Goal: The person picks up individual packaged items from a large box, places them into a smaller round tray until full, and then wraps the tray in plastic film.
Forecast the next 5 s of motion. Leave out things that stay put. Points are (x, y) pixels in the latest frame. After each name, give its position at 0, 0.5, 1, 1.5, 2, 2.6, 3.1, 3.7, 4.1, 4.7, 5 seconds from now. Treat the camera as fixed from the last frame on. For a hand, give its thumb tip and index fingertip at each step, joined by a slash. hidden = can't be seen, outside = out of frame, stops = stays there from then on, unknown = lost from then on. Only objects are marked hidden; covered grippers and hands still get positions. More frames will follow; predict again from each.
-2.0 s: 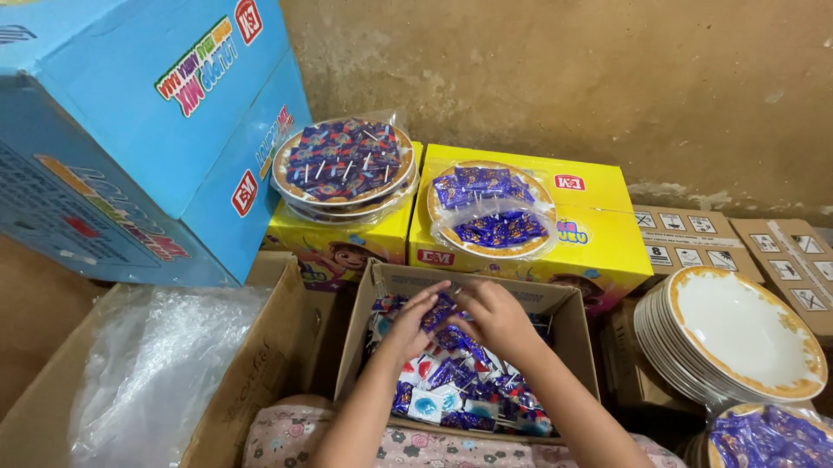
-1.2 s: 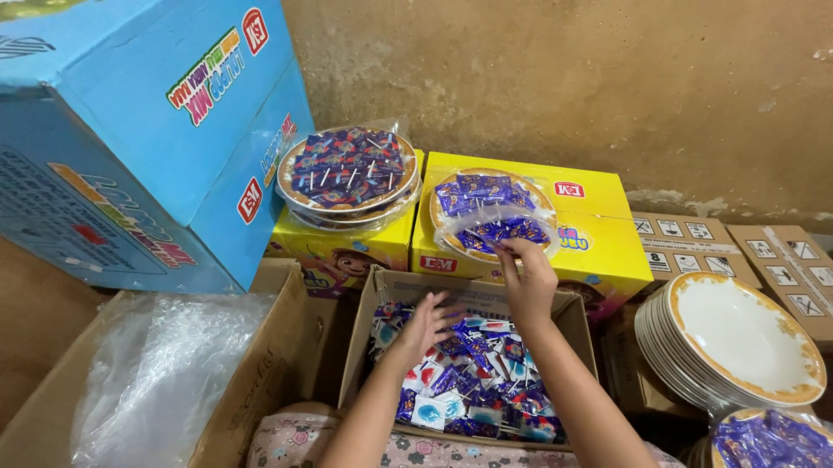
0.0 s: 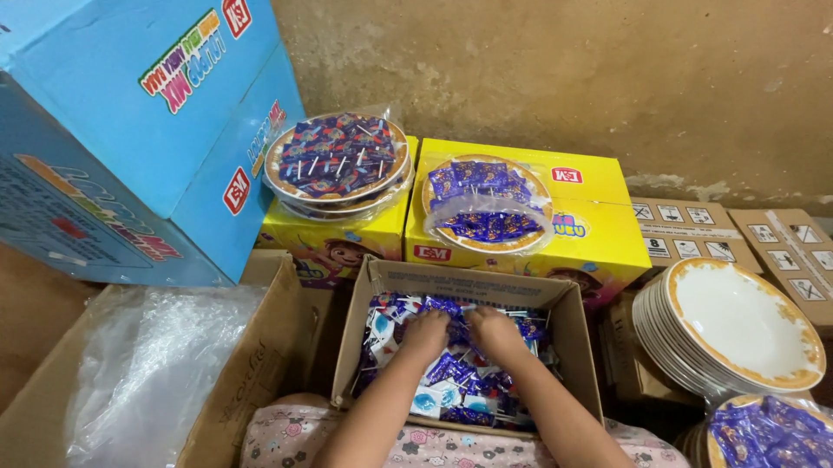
purple wrapped lollipop: hidden (454, 315) (478, 239) hidden hidden hidden hidden hidden hidden hidden hidden
purple wrapped lollipop: hidden hidden (468, 313) (467, 306) (507, 286) (532, 247) hidden hidden hidden hidden hidden
purple wrapped lollipop: hidden hidden hidden hidden hidden hidden hidden hidden hidden (468, 312) (478, 263)
purple wrapped lollipop: hidden hidden hidden hidden hidden hidden hidden hidden hidden (509, 313) (538, 248)
left hand: (447, 335)/(448, 322) (449, 322)/(453, 316) (473, 247)/(480, 240) (509, 249)/(501, 226) (479, 298)/(484, 278) (468, 315)/(468, 295) (470, 318)/(470, 305) (455, 326)/(457, 316) (446, 342)/(445, 331) (470, 317)/(473, 305) (472, 274)/(474, 272)
right hand: (471, 329)/(469, 317) (474, 326)/(474, 314) (475, 325)/(470, 312) (470, 315)/(469, 289) (519, 288)/(522, 279) (545, 257)/(544, 248) (518, 232)/(516, 224) (482, 344)/(473, 337) (470, 349)/(464, 333) (506, 315)/(505, 310) (550, 254)/(549, 250)

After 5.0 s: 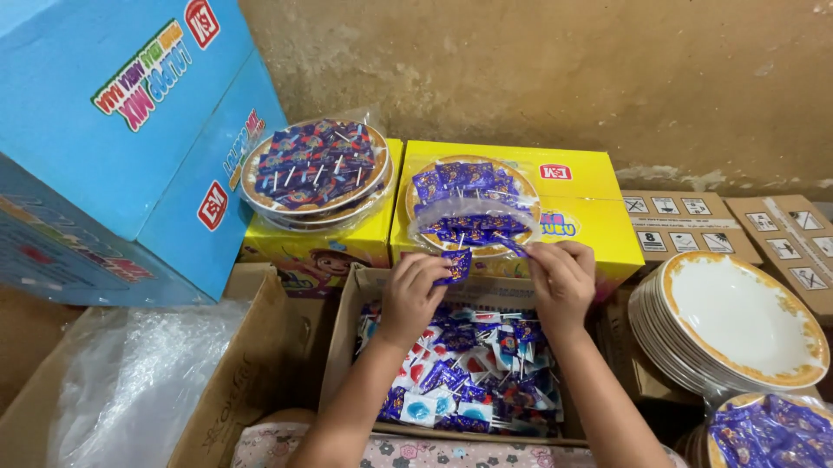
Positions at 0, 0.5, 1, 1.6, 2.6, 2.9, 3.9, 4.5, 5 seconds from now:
purple wrapped lollipop: (454, 265) (470, 236) (474, 230) hidden hidden hidden hidden hidden hidden
purple wrapped lollipop: (514, 247) (506, 219) hidden hidden hidden hidden hidden hidden hidden
purple wrapped lollipop: hidden hidden hidden hidden hidden hidden (421, 311) (436, 237) (436, 227)
left hand: (449, 276)/(450, 274) (466, 242)/(468, 240) (470, 233)/(471, 236) (433, 313)/(440, 306) (423, 324)/(425, 319) (420, 329)/(426, 328) (415, 318)/(406, 281) (433, 247)/(443, 240) (437, 230)/(430, 222)
right hand: (527, 252)/(525, 249) (499, 219)/(498, 223) (531, 258)/(527, 252) (476, 331)/(467, 321) (465, 325)/(465, 307) (464, 320)/(465, 306) (463, 316)/(465, 304) stops

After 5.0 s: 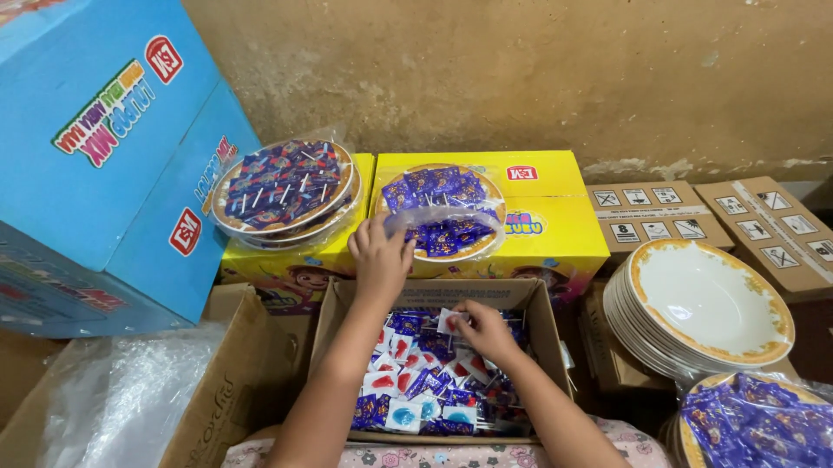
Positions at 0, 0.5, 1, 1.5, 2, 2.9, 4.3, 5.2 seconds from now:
purple wrapped lollipop: (452, 322) (455, 236) hidden hidden hidden hidden hidden hidden
left hand: (413, 240)/(406, 233) (409, 248)/(408, 226) (398, 266)/(410, 250) (415, 351)/(414, 325) (417, 362)/(413, 351) (427, 339)/(428, 338) (425, 322)/(433, 317) (424, 364)/(420, 335)
right hand: (452, 321)/(452, 314) (456, 246)/(450, 245) (443, 258)/(437, 251) (443, 363)/(430, 343) (443, 346)/(441, 343) (424, 242)/(422, 237) (477, 231)/(484, 231) (447, 376)/(437, 369)

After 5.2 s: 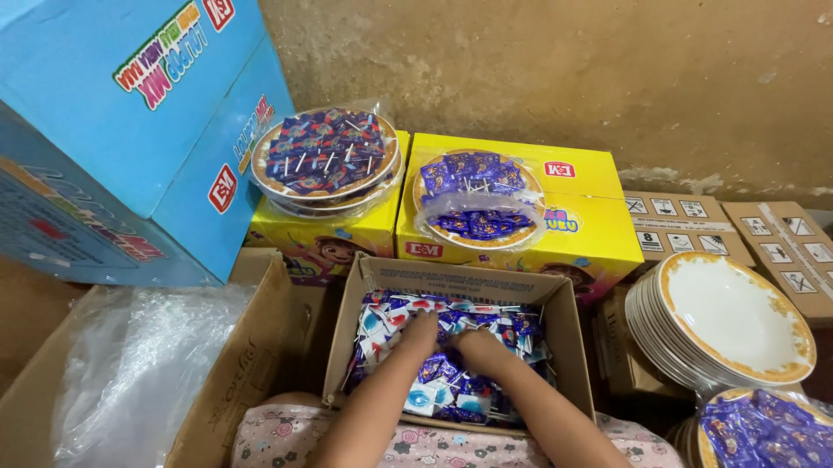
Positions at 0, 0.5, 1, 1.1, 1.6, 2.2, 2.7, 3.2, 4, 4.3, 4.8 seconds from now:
purple wrapped lollipop: hidden (440, 295) (502, 231) (503, 229) hidden hidden hidden hidden hidden hidden hidden
purple wrapped lollipop: hidden (502, 295) (541, 218) (544, 216) hidden hidden hidden hidden hidden hidden hidden
purple wrapped lollipop: hidden hidden hidden hidden hidden hidden hidden hidden hidden (446, 299) (466, 254)
purple wrapped lollipop: hidden hidden hidden hidden hidden hidden hidden hidden hidden (477, 347) (514, 289)
left hand: (433, 343)/(432, 315) (446, 299)/(447, 292) (499, 243)/(516, 228) (502, 238)/(517, 219) (513, 228)/(522, 219) (515, 239)/(522, 215) (473, 283)/(493, 266) (429, 323)/(431, 324) (432, 324)/(433, 326) (435, 300)/(452, 293) (451, 265)/(460, 247)
right hand: (459, 356)/(448, 349) (502, 303)/(501, 288) (541, 220)/(536, 217) (541, 217)/(539, 217) (540, 212)/(538, 216) (541, 225)/(536, 216) (533, 280)/(527, 269) (476, 338)/(471, 331) (449, 342)/(445, 331) (472, 334)/(473, 330) (531, 297)/(524, 282)

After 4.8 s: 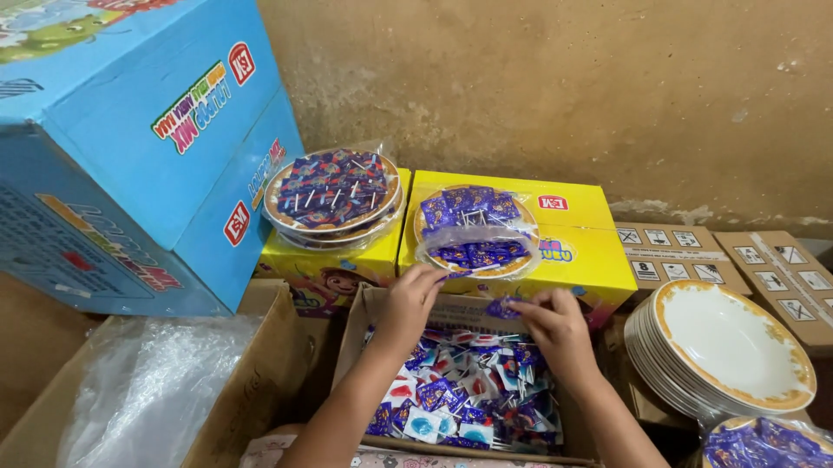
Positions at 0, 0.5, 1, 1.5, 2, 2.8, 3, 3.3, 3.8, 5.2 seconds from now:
clear plastic bag: (476, 234) (476, 234) (476, 234) (480, 242) (477, 249) (472, 262) (472, 264) (469, 264) (472, 263) (497, 253)
gold-rimmed plate of purple lollipops: (476, 231) (476, 231) (476, 231) (476, 231) (476, 231) (474, 241) (474, 241) (469, 241) (474, 241) (501, 234)
purple wrapped lollipop: (454, 274) (463, 260) hidden hidden hidden hidden hidden hidden hidden hidden
purple wrapped lollipop: (504, 309) (505, 271) hidden hidden hidden hidden hidden hidden hidden hidden
left hand: (441, 284)/(448, 267) (460, 267)/(462, 268) (461, 271)/(467, 263) (423, 270)/(418, 247) (427, 296)/(424, 288) (423, 332)/(412, 315) (417, 341)/(410, 344) (436, 346)/(428, 325) (458, 339)/(431, 320) (487, 279)/(449, 272)
right hand: (521, 317)/(513, 302) (516, 276)/(512, 272) (484, 255)/(481, 252) (481, 286)/(485, 277) (473, 291)/(476, 282) (467, 291)/(474, 291) (468, 291)/(476, 292) (473, 296)/(477, 288) (530, 282)/(533, 248) (524, 319)/(529, 309)

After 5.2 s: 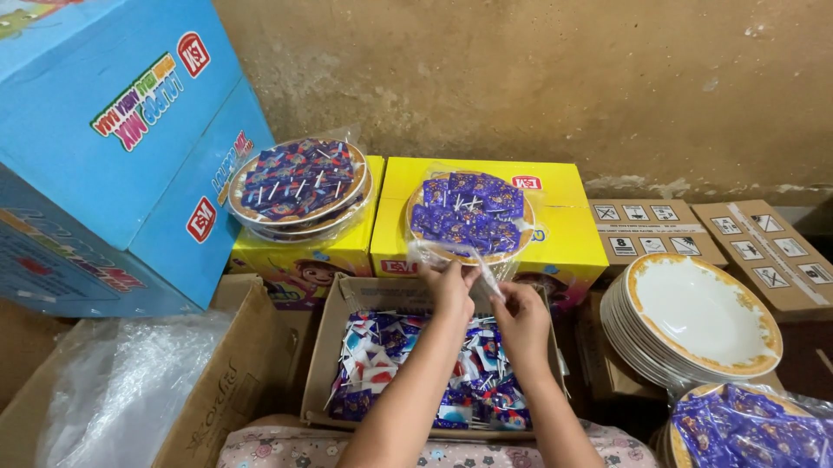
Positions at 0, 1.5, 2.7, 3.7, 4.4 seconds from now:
clear plastic bag: (469, 237) (464, 245) (467, 253) (464, 255) (464, 262)
left hand: (458, 263)/(421, 258) (400, 300)/(391, 316) (389, 318)/(387, 315) (397, 333)/(392, 308) (358, 309)/(365, 293)
right hand: (492, 302)/(496, 291) (493, 324)/(505, 300) (527, 330)/(533, 316) (515, 338)/(524, 312) (535, 318)/(527, 314)

